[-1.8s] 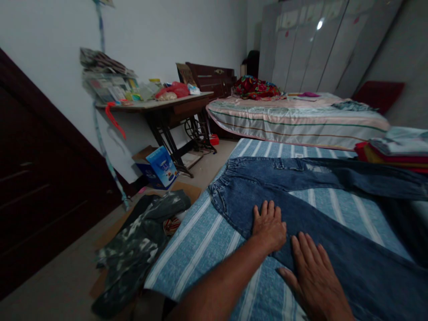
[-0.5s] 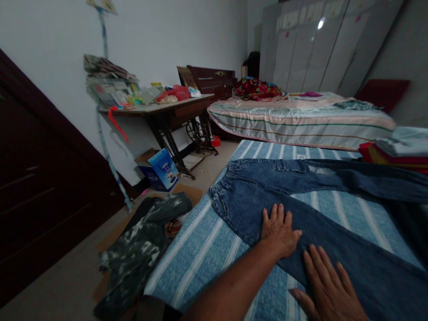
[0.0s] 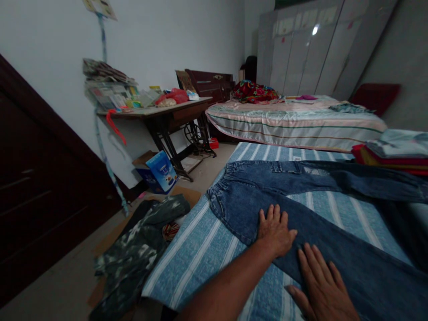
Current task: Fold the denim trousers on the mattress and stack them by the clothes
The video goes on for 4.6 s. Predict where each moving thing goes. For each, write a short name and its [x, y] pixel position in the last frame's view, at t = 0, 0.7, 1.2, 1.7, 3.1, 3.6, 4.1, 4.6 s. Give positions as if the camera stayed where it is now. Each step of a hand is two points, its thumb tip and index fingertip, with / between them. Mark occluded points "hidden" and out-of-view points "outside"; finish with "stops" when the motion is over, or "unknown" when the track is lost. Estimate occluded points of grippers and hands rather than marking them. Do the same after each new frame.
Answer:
left hand: [299, 230]/[286, 212] [315, 234]/[303, 220] [316, 235]/[303, 219] unknown
right hand: [289, 287]/[297, 256] [292, 290]/[297, 255] [300, 298]/[302, 263] [298, 298]/[304, 262] [300, 298]/[304, 262] [301, 299]/[303, 261] [301, 300]/[305, 262] [300, 296]/[302, 259]

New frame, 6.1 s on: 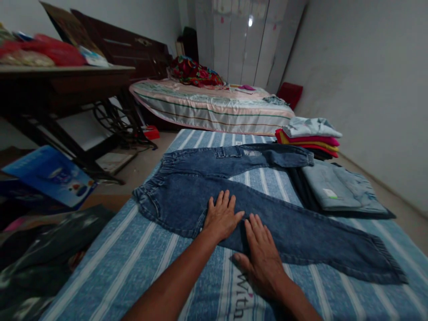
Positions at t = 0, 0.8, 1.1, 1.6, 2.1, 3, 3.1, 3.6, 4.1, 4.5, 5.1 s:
right hand: [239, 252]/[246, 222] [241, 247]/[249, 223] [240, 248]/[248, 223] [240, 247]/[247, 222] [234, 247]/[243, 218] [233, 247]/[241, 220] [233, 248]/[241, 221] [234, 250]/[239, 225] [220, 204]/[219, 190] [231, 187]/[232, 184] [220, 178]/[222, 184]

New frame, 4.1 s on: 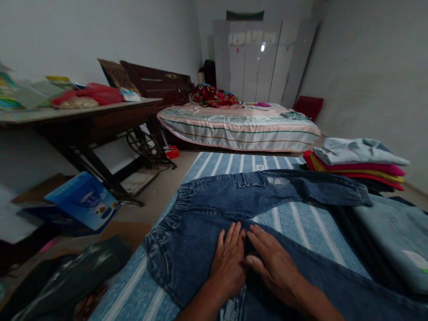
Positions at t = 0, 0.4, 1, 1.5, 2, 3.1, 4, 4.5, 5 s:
dark blue denim trousers: [245, 224] [244, 223] [246, 221] [246, 219] [245, 218] [242, 217] [243, 216] [245, 215] [245, 213]
left hand: [251, 254]/[247, 231] [250, 254]/[246, 232] [255, 254]/[246, 233] [255, 255]/[247, 234] [253, 252]/[236, 229] [242, 251]/[233, 228] [216, 250]/[202, 232] [238, 215]/[241, 215] [238, 214]/[241, 212]
right hand: [250, 262]/[248, 237] [262, 232]/[261, 225] [245, 214]/[249, 222] [246, 210]/[245, 213] [248, 209]/[247, 210] [240, 239]/[234, 225] [238, 240]/[233, 225] [241, 242]/[233, 222] [253, 211]/[248, 213]

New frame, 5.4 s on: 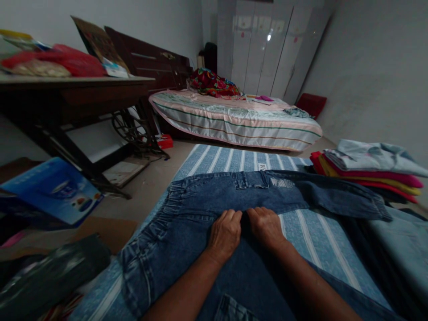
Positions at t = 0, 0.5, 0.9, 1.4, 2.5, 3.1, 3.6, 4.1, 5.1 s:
dark blue denim trousers: [245, 219] [245, 220] [246, 220] [245, 221] [247, 226] [249, 228] [248, 228] [247, 226] [246, 224]
left hand: [238, 221]/[242, 217] [238, 222]/[243, 217] [238, 221]/[243, 217] [238, 222]/[242, 216] [244, 223]/[245, 228] [241, 225]/[245, 227] [239, 224]/[245, 224] stops
right hand: [252, 215]/[249, 217] [251, 213]/[248, 216] [249, 213]/[243, 212] [247, 216]/[246, 216] [252, 226]/[250, 231] [258, 214]/[260, 206] [260, 212]/[268, 202] [264, 220]/[266, 212] [270, 215]/[261, 205]

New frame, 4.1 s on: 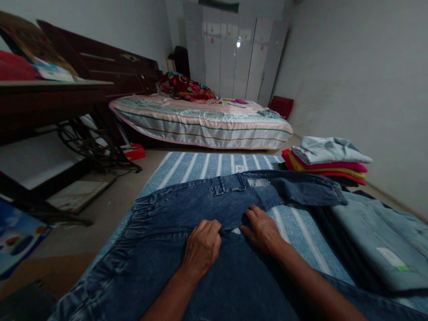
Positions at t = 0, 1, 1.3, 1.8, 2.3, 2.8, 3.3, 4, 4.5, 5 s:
left hand: [215, 233]/[222, 232] [215, 234]/[221, 234] [236, 213]/[228, 217] [251, 199]/[255, 194] [255, 205]/[258, 196] [258, 209]/[258, 201] [258, 209]/[258, 200] [254, 209]/[252, 206] [233, 178]/[239, 177] [235, 180]/[238, 181]
right hand: [244, 226]/[245, 217] [249, 219]/[240, 211] [249, 219]/[239, 210] [247, 220]/[240, 211] [264, 206]/[257, 205] [265, 199]/[262, 201] [264, 187]/[260, 186] [239, 182]/[240, 184] stops

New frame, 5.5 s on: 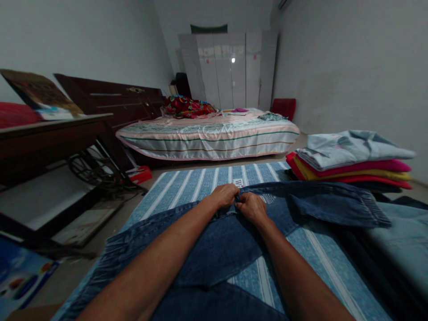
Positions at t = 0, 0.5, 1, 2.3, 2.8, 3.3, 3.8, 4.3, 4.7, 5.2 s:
right hand: [238, 204]/[239, 205] [241, 204]/[238, 205] [241, 204]/[239, 206] [244, 205]/[243, 209] [246, 210]/[245, 209] [244, 209]/[243, 209] [243, 212]/[240, 208] stops

